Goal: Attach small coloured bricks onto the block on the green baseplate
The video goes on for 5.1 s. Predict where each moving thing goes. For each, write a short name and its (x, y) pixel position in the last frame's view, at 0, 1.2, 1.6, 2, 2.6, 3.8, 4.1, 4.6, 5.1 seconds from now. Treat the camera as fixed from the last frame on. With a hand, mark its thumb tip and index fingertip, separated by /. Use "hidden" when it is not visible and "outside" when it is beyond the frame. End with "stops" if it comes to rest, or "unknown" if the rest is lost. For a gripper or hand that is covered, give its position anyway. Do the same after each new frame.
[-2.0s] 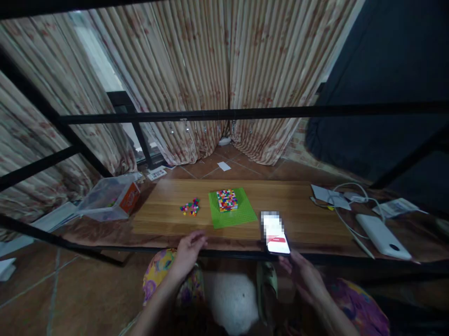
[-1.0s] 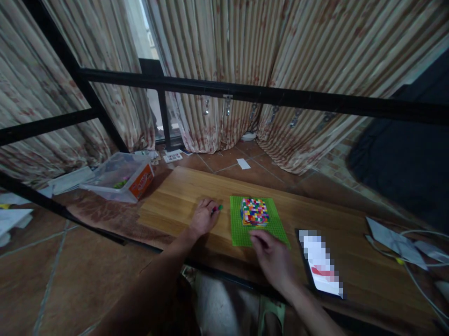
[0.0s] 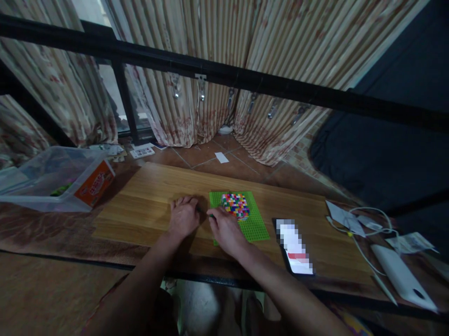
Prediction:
left hand: (195, 211)/(199, 207) (247, 231)/(235, 200) (244, 231)/(231, 194) (245, 232)/(233, 192) (245, 234)/(231, 193) (175, 199)/(175, 197) (180, 201)/(184, 199) (176, 200)/(183, 200) unknown
right hand: (212, 218)/(205, 216) (253, 203)/(251, 201) (235, 205)/(232, 202) (232, 206)/(230, 202) (231, 206)/(229, 204) (179, 213)/(177, 204) (181, 213)/(179, 207) (178, 210)/(175, 209) (178, 208)/(177, 209)

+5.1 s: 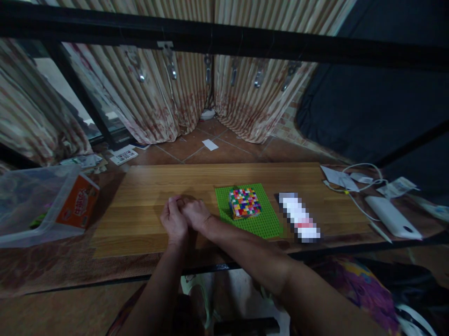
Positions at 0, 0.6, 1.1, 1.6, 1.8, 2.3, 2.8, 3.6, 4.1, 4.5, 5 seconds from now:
bunch of small coloured bricks: hidden (191, 195) (172, 203) (150, 212) (151, 213) (156, 219) (175, 212) (160, 213) (158, 215) (158, 213) (144, 217)
right hand: (178, 208)/(177, 209) (192, 180)/(188, 191) (159, 197)/(154, 200) (192, 193)/(197, 192) (178, 210)/(188, 203) (175, 212)/(180, 215) unknown

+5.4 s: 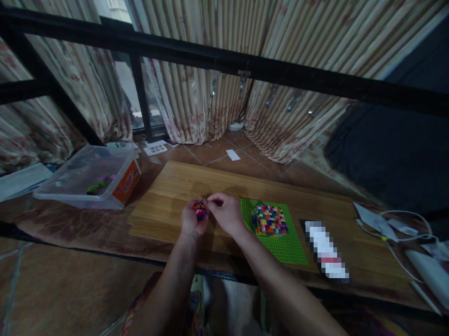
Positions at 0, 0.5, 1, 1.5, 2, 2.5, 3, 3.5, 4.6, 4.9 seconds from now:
bunch of small coloured bricks: (200, 210) (238, 212) (252, 215) (255, 214) (254, 214) (252, 207) (257, 209) (256, 209) (247, 207) (248, 208)
left hand: (198, 201)/(199, 199) (238, 200)/(241, 199) (253, 203)/(256, 203) (255, 203)/(259, 204) (253, 203)/(258, 204) (249, 197)/(254, 194) (255, 197)/(264, 195) (253, 198)/(261, 195) (246, 197)/(250, 196) (246, 197)/(251, 197)
right hand: (210, 204)/(204, 204) (273, 202)/(271, 202) (281, 203)/(278, 201) (264, 204)/(261, 201) (264, 205)/(259, 203) (275, 208)/(268, 206) (265, 214)/(261, 211) (271, 210)/(263, 208) (268, 204)/(263, 203) (266, 205)/(262, 202)

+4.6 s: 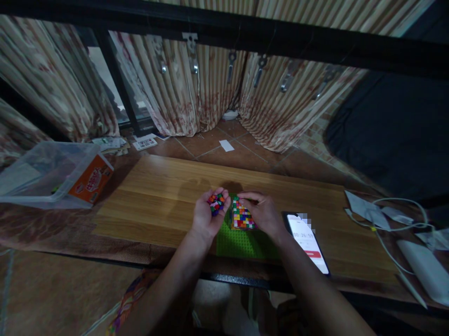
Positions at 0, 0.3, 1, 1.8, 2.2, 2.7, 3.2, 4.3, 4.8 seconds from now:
bunch of small coloured bricks: (216, 203) (217, 204) (222, 203) (227, 216) (232, 215) (228, 213) (219, 207) (228, 213) (234, 215)
left hand: (215, 192)/(218, 191) (216, 192)/(219, 192) (219, 190)/(228, 187) (231, 200)/(236, 200) (240, 199)/(240, 206) (237, 198)/(236, 205) (224, 194)/(227, 200) (238, 201)/(239, 205) (243, 201)/(241, 207)
right hand: (241, 199)/(236, 197) (239, 200)/(237, 196) (246, 196)/(240, 192) (244, 194)/(239, 196) (240, 196)/(237, 198) (248, 194)/(245, 196) (243, 198)/(240, 200) (247, 199)/(241, 195) (244, 201)/(239, 203)

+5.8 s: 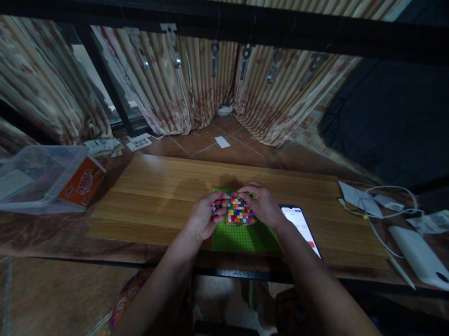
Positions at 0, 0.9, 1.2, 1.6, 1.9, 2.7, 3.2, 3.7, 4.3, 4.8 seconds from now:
bunch of small coloured bricks: (217, 207) (221, 207) (224, 210) (228, 212) (228, 211) (217, 206) (215, 206) (216, 206) (224, 211) (225, 218)
small orange brick: hidden hidden hidden hidden (233, 198) (247, 191) hidden hidden hidden hidden
left hand: (224, 195)/(226, 198) (226, 190)/(229, 201) (228, 190)/(233, 203) (236, 193)/(235, 209) (234, 192)/(237, 208) (222, 189)/(230, 200) (219, 188)/(227, 197) (217, 188)/(229, 198) (224, 191)/(233, 206) (236, 201)/(236, 210)
right hand: (240, 193)/(236, 196) (243, 193)/(238, 191) (246, 191)/(239, 188) (231, 201)/(226, 200) (236, 200)/(232, 198) (247, 191)/(245, 189) (242, 194)/(240, 193) (240, 195)/(238, 194) (236, 205)/(226, 201) (235, 209)/(232, 209)

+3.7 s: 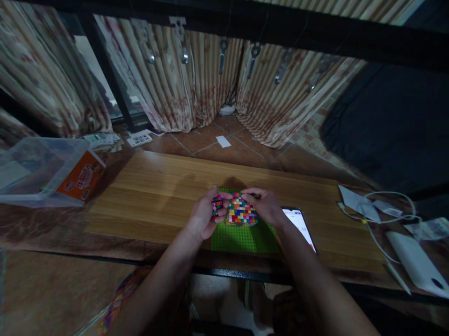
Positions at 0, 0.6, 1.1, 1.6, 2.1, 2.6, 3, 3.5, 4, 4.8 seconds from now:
bunch of small coloured bricks: (217, 205) (225, 211) (226, 218) (222, 212) (218, 207) (217, 206) (222, 207) (225, 217) (227, 215) (219, 207)
small pink brick: hidden hidden (235, 207) (240, 201) (247, 194) (245, 195) hidden hidden hidden hidden
left hand: (219, 187)/(230, 198) (225, 191)/(235, 207) (238, 202)/(237, 210) (242, 204)/(240, 207) (225, 194)/(230, 199) (220, 194)/(229, 198) (225, 193)/(236, 200) (224, 185)/(235, 213) (233, 193)/(236, 210) (224, 196)/(230, 202)
right hand: (241, 196)/(239, 195) (237, 205)/(228, 201) (236, 209)/(234, 209) (244, 203)/(239, 202) (248, 194)/(245, 194) (246, 196)/(242, 195) (249, 194)/(246, 189) (232, 208)/(224, 210) (235, 205)/(233, 207) (260, 191)/(259, 189)

